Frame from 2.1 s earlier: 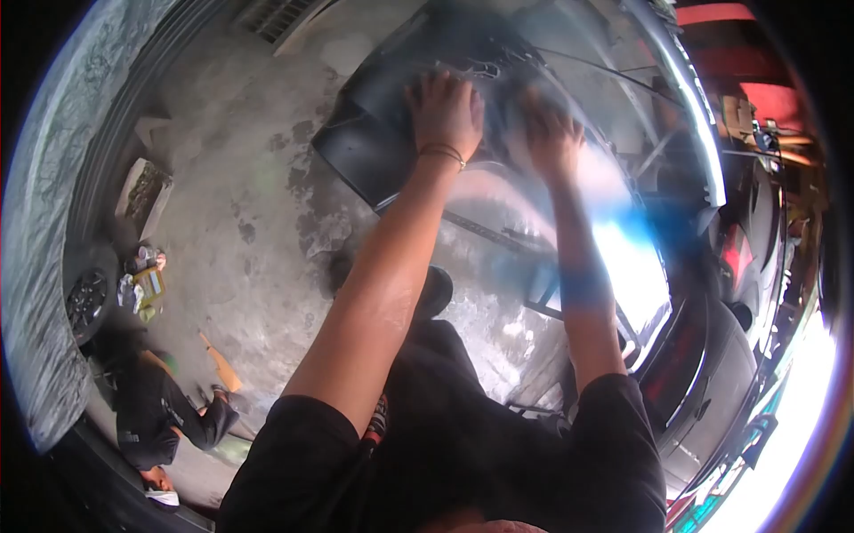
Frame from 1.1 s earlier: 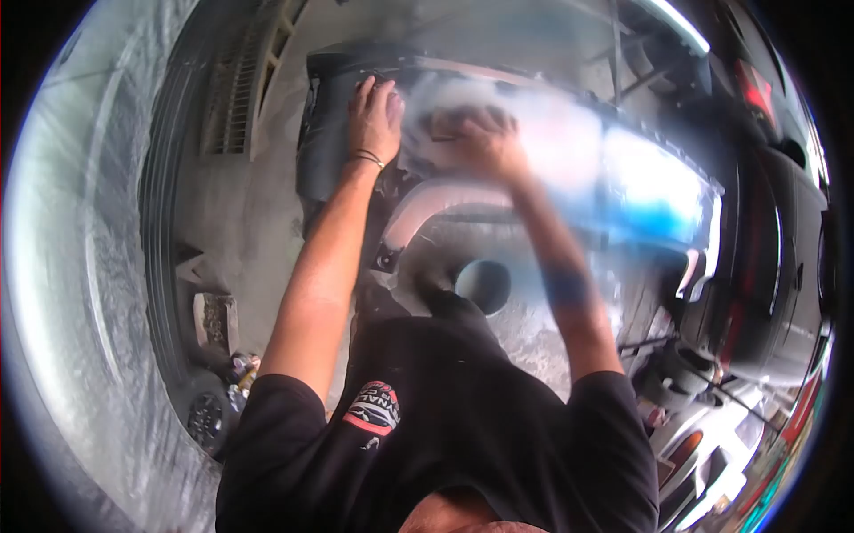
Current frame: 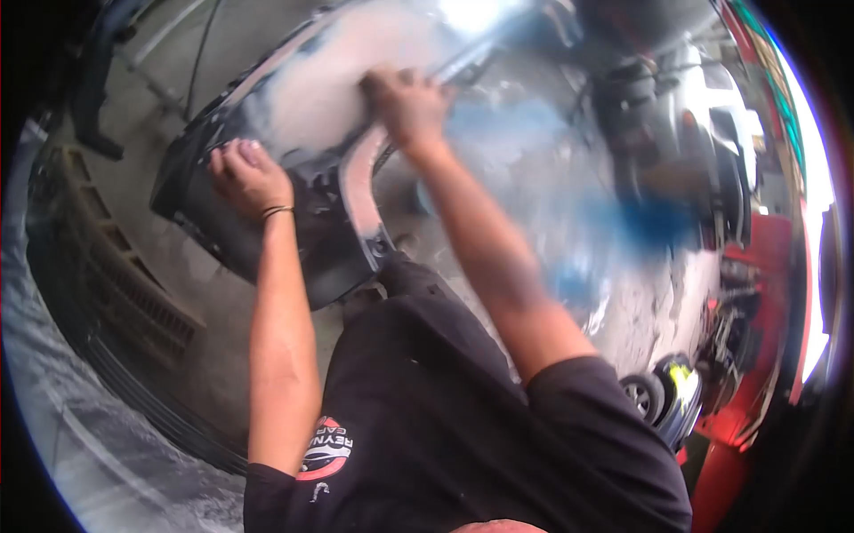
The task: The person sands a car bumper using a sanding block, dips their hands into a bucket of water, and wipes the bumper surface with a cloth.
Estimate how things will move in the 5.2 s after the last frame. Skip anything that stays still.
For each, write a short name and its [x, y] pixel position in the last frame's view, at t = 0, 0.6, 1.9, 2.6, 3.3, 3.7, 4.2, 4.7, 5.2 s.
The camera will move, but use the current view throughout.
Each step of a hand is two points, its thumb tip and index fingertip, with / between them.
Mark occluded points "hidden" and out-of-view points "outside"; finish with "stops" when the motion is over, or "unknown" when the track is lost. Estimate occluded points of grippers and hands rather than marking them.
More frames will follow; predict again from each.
orange sanding block: [379, 87] [412, 41] [286, 129] [252, 117] [283, 103] [278, 112] [306, 146] [329, 114] [334, 112]
small purple cloth: [250, 152] [233, 149] [223, 155] [232, 162] [228, 163] [221, 164] [219, 164] [235, 156] [255, 145]
left hand: [254, 141]/[237, 140] [251, 144]/[231, 144] [246, 146]/[229, 144] [235, 156]/[226, 155] [235, 152]/[220, 152] [234, 154]/[216, 158] [239, 153]/[219, 154] [248, 148]/[228, 146] [263, 140]/[245, 129]
right hand: [386, 90]/[385, 74] [405, 45]/[412, 31] [296, 144]/[275, 121] [259, 131]/[238, 112] [295, 119]/[273, 98] [287, 122]/[270, 104] [319, 159]/[295, 140] [347, 137]/[324, 115] [355, 125]/[339, 101]

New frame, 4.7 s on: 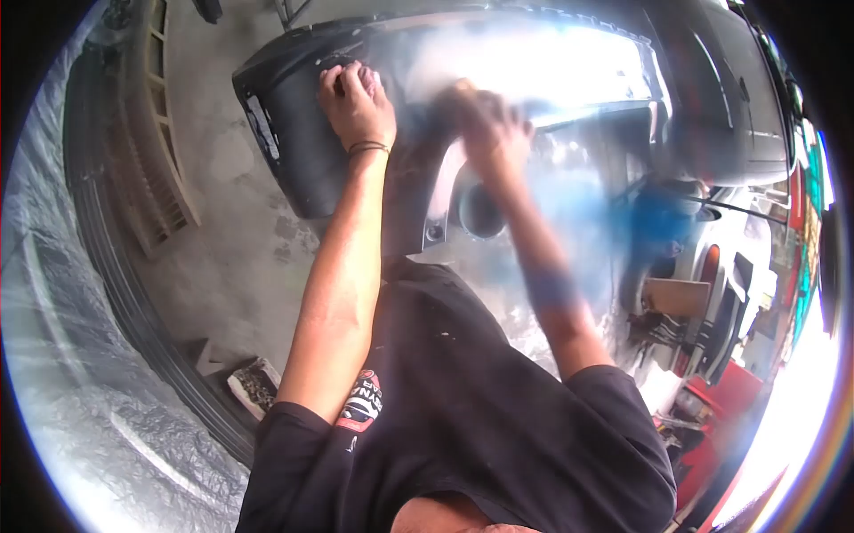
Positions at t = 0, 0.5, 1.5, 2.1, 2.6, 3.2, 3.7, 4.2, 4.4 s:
orange sanding block: [467, 96] [471, 97] [392, 75] [391, 73] [464, 64] [549, 22] [569, 20] [554, 21] [573, 43]
small purple cloth: [359, 79] [389, 80] hidden hidden hidden hidden hidden hidden hidden
left hand: [375, 80]/[360, 66] [398, 81]/[390, 61] [330, 89]/[355, 87] [410, 38]/[420, 37] [531, 39]/[528, 40] [600, 52]/[610, 55] [606, 58]/[615, 63] [611, 69]/[614, 72] [603, 69]/[607, 72]
right hand: [470, 124]/[464, 94] [481, 119]/[481, 91] [379, 85]/[397, 61] [381, 65]/[410, 57] [449, 56]/[479, 57] [540, 23]/[552, 27] [557, 15]/[572, 20] [546, 17]/[558, 28] [564, 36]/[574, 51]

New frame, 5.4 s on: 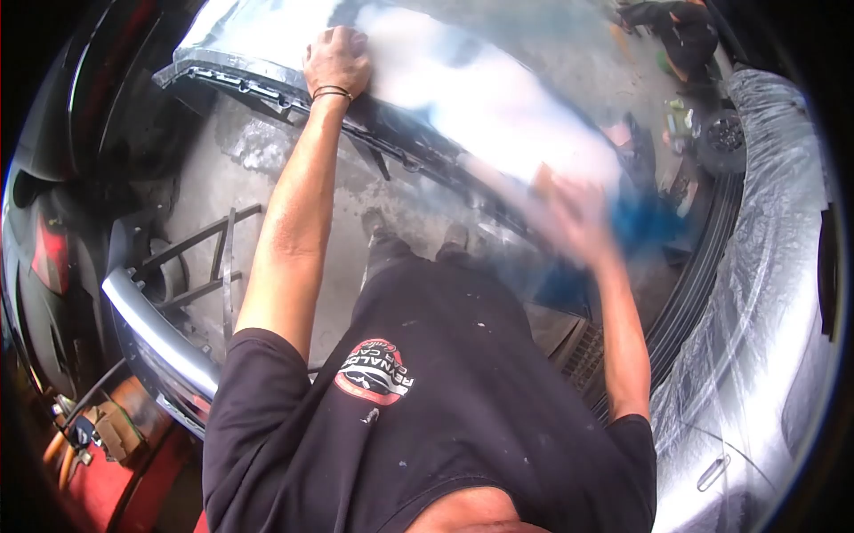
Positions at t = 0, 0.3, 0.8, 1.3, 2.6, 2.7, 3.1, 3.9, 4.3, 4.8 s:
orange sanding block: [548, 183] [417, 99] [578, 155] [594, 130] [578, 140] [615, 172] [497, 77] [446, 48] [350, 12] [331, 46]
left hand: [359, 44]/[354, 34] [358, 48]/[351, 36] [363, 45]/[354, 34] [363, 46]/[354, 34] [360, 45]/[351, 34] [360, 44]/[351, 35] [356, 42]/[347, 37] [297, 25]/[295, 22] [277, 25]/[265, 19] [260, 28]/[252, 23]
right hand: [549, 200]/[545, 175] [429, 117]/[431, 92] [580, 177]/[582, 156] [600, 158]/[601, 137] [585, 156]/[580, 136] [611, 185]/[609, 165] [511, 94]/[503, 69] [458, 64]/[449, 40] [367, 30]/[359, 10] [342, 60]/[340, 40]

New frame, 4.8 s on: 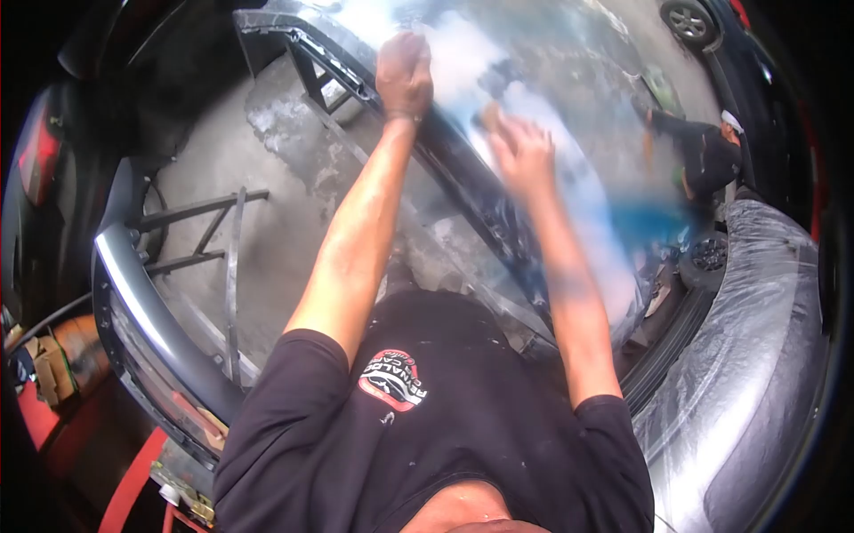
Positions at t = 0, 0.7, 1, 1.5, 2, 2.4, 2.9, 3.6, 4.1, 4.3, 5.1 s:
orange sanding block: [492, 120] [450, 101] [465, 125] [508, 178] [547, 255] [534, 233] [542, 229] [579, 245] [593, 199] [603, 236] [635, 294]
small purple cloth: hidden hidden hidden hidden [478, 114] [470, 111] [480, 120] [509, 135] [496, 123] [506, 127] [493, 121]
left hand: [428, 50]/[419, 36] [412, 35]/[410, 29] [414, 32]/[407, 27] [462, 87]/[460, 70] [489, 119]/[477, 109] [479, 118]/[469, 105] [488, 124]/[478, 110] [511, 135]/[510, 118] [501, 131]/[496, 115] [515, 135]/[499, 121] [503, 127]/[498, 109]
right hand: [497, 142]/[502, 119] [455, 118]/[458, 98] [472, 139]/[470, 117] [515, 200]/[514, 176] [555, 276]/[559, 254] [539, 249]/[541, 229] [549, 244]/[551, 223] [579, 259]/[585, 238] [596, 216]/[600, 195] [606, 251]/[608, 234] [634, 303]/[636, 290]

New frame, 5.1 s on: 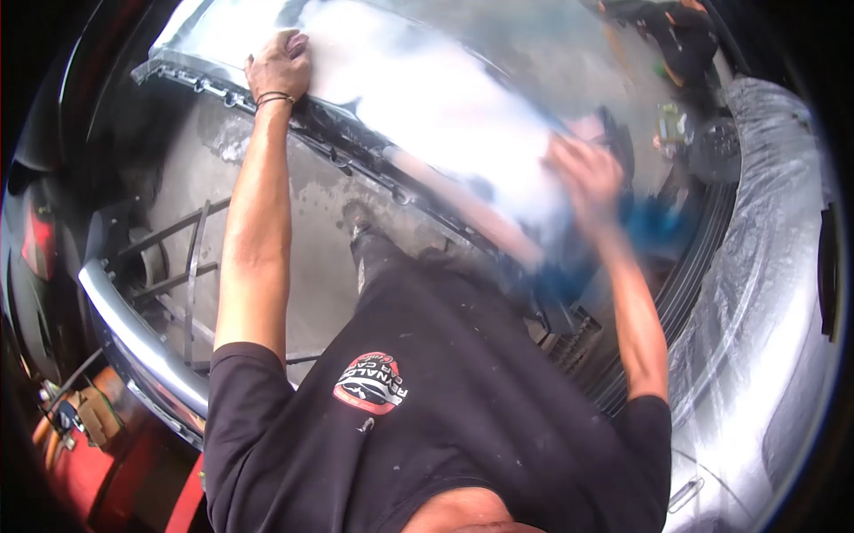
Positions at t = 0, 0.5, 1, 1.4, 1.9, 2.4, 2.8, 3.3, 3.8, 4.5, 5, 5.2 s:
orange sanding block: [558, 152] [593, 186] [576, 154] [562, 142] [564, 158] [500, 117] [448, 84] [399, 75] [363, 98] [372, 137] [484, 201] [385, 131]
right hand: [566, 167]/[553, 145] [586, 202]/[587, 180] [578, 171]/[577, 146] [567, 163]/[566, 143] [571, 174]/[567, 153] [507, 142]/[499, 117] [441, 77]/[424, 56] [411, 95]/[403, 76] [380, 119]/[362, 100] [383, 153]/[367, 126] [496, 226]/[490, 201] [409, 158]/[403, 132]

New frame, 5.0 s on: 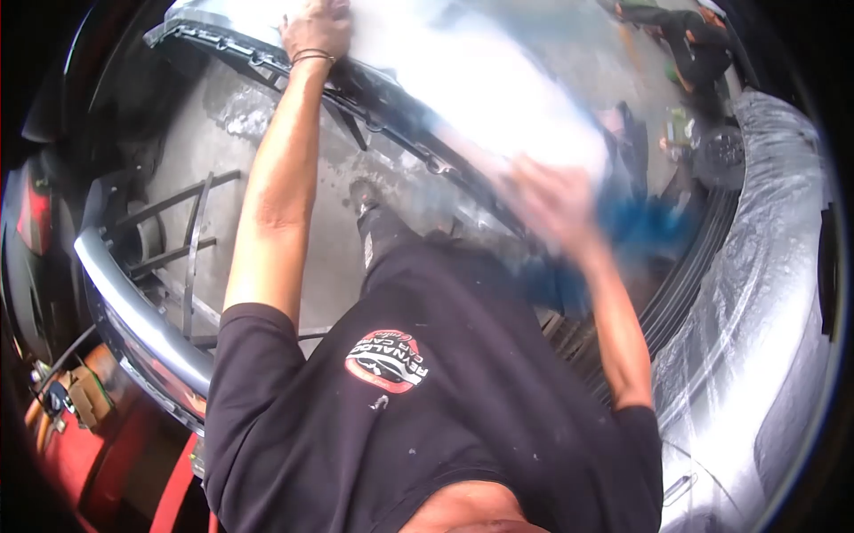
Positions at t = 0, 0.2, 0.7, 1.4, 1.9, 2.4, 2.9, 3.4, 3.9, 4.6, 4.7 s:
orange sanding block: [520, 176] [431, 96] [501, 149] [572, 189] [584, 153] [608, 132] [595, 183] [577, 140] [599, 158] [591, 158] [579, 135]
small purple cloth: [339, 11] [332, 12] [331, 9] [335, 8] [333, 9] [331, 9] [332, 9] [382, 15] [592, 144] [570, 229] [570, 226]
left hand: [346, 11]/[332, 1] [340, 11]/outside [348, 9]/outside [350, 7]/outside [351, 6]/outside [349, 10]/outside [346, 7]/outside [386, 7]/outside [606, 139]/[589, 137] [572, 226]/[562, 222] [573, 226]/[560, 219]
right hand: [530, 201]/[527, 176] [452, 125]/[448, 99] [518, 171]/[515, 146] [578, 202]/[573, 181] [588, 166]/[588, 145] [602, 156]/[610, 136] [601, 191]/[600, 168] [580, 161]/[579, 136] [589, 165]/[586, 142] [587, 171]/[581, 149] [578, 150]/[572, 124]

